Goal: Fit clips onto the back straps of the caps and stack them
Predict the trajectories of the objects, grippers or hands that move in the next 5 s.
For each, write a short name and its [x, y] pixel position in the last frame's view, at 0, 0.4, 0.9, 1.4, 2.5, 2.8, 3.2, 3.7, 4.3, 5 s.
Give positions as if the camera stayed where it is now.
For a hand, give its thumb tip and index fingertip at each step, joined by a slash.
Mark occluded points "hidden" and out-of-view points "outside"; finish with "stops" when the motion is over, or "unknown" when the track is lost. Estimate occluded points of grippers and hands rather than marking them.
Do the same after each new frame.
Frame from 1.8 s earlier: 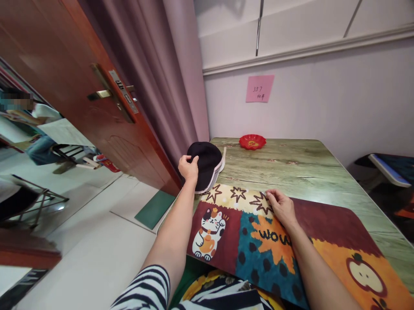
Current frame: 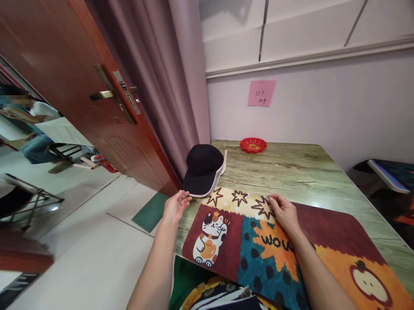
black baseball cap: [203, 168] [203, 168] [204, 167] hidden [265, 189] [272, 198] [268, 194] [270, 189] [274, 199] [281, 192]
left hand: [183, 192]/[185, 193] [184, 194]/[185, 193] [197, 186]/[190, 185] unknown
right hand: [270, 199]/[268, 200] [270, 199]/[269, 200] [270, 198]/[268, 200] [270, 198]/[268, 199] [283, 192]/[273, 190] [281, 194]/[276, 187] [277, 200]/[274, 189] [284, 193]/[280, 190] [293, 192]/[279, 189] [287, 194]/[285, 190]

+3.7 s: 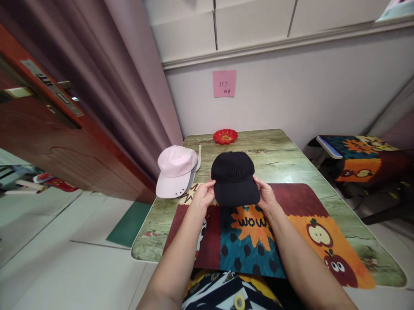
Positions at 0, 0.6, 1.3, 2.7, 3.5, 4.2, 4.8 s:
black baseball cap: [234, 178] [238, 188] [242, 181] [217, 181] [229, 171] [231, 163] [232, 160]
left hand: [216, 180]/[215, 176] [216, 177]/[229, 172] [218, 164]/[222, 163] [201, 179]/[203, 177] [235, 197]/[235, 191] [219, 161]/[216, 162] [221, 158]/[217, 158]
right hand: [253, 179]/[250, 176] [260, 176]/[248, 176] [255, 179]/[253, 175] [220, 182]/[218, 176] unknown

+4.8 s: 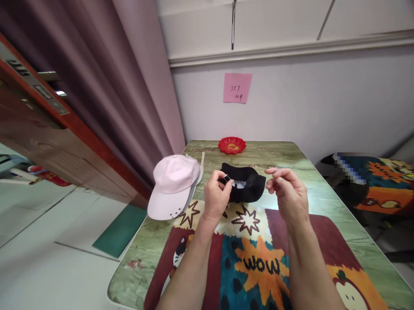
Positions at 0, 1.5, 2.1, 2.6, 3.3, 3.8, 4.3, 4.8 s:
black baseball cap: [244, 183] [246, 203] [249, 200] [247, 199] [248, 203] [248, 203] [250, 205] [244, 203]
left hand: [231, 180]/[226, 179] [236, 197]/[237, 189] [240, 197]/[245, 189] [240, 194]/[238, 184] [243, 197]/[239, 187] [243, 199]/[240, 188] [242, 203]/[243, 193] [240, 194]/[233, 187]
right hand: [275, 177]/[274, 178] [238, 194]/[238, 194] [244, 190]/[244, 193] [252, 183]/[248, 189] [248, 187]/[249, 196] [246, 191]/[247, 200] [248, 197]/[248, 203] [243, 192]/[241, 190]

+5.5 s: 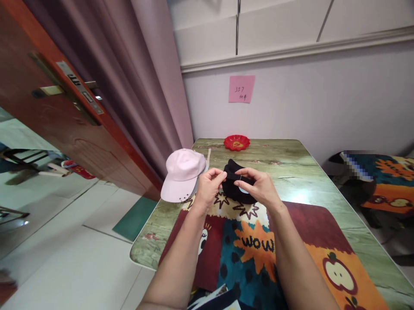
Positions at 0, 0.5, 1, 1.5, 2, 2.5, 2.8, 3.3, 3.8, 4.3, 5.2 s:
left hand: [228, 174]/[225, 179] [240, 186]/[237, 173] [239, 185]/[239, 179] [244, 189]/[239, 181] [243, 185]/[240, 176] [242, 183]/[240, 177] [241, 184]/[243, 178] [242, 183]/[244, 177] [240, 182]/[244, 179] [240, 183]/[242, 177] [237, 183]/[242, 183]
right hand: [234, 182]/[236, 176] [239, 182]/[235, 175] [238, 180]/[240, 180] [243, 175]/[245, 180] [244, 176]/[248, 180] [244, 173]/[248, 176] [244, 173]/[248, 177] [246, 176]/[250, 179] [247, 178]/[250, 181] [245, 175]/[248, 176] [248, 182]/[244, 178]

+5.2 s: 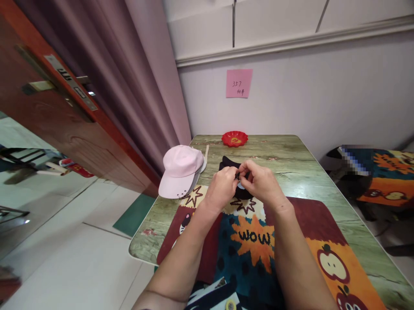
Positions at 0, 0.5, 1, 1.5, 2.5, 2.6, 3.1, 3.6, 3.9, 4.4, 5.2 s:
left hand: [234, 179]/[239, 178] [237, 180]/[242, 180] [233, 175]/[233, 172] [231, 174]/[226, 170] [231, 174]/[225, 173] [231, 174]/[224, 174] [233, 176]/[229, 171] [230, 175]/[226, 171] [231, 175]/[226, 171] [223, 172]/[218, 168] [233, 180]/[233, 173]
right hand: [244, 177]/[240, 174] [246, 179]/[243, 174] [234, 173]/[236, 170] [232, 178]/[228, 168] [232, 178]/[230, 169] [234, 179]/[232, 169] [238, 175]/[236, 178] [233, 180]/[228, 168] [231, 179]/[227, 171] [232, 177]/[230, 169] [237, 173]/[238, 178]

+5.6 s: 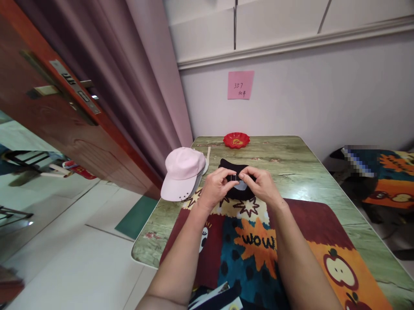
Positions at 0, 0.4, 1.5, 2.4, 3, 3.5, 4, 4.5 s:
black baseball cap: [237, 181] [237, 181] [236, 175] [232, 178] [233, 177] [230, 176] [227, 176] [227, 176]
left hand: [239, 182]/[237, 175] [237, 183]/[236, 175] [229, 180]/[228, 171] [216, 179]/[217, 164] [230, 178]/[233, 174] [226, 173]/[223, 174] [225, 171]/[220, 173] [224, 170]/[219, 173]
right hand: [241, 174]/[241, 180] [241, 174]/[241, 180] [247, 169]/[242, 167] [237, 173]/[235, 171] [232, 180]/[232, 174] [226, 177]/[227, 169] [223, 177]/[223, 171] [226, 177]/[223, 171]

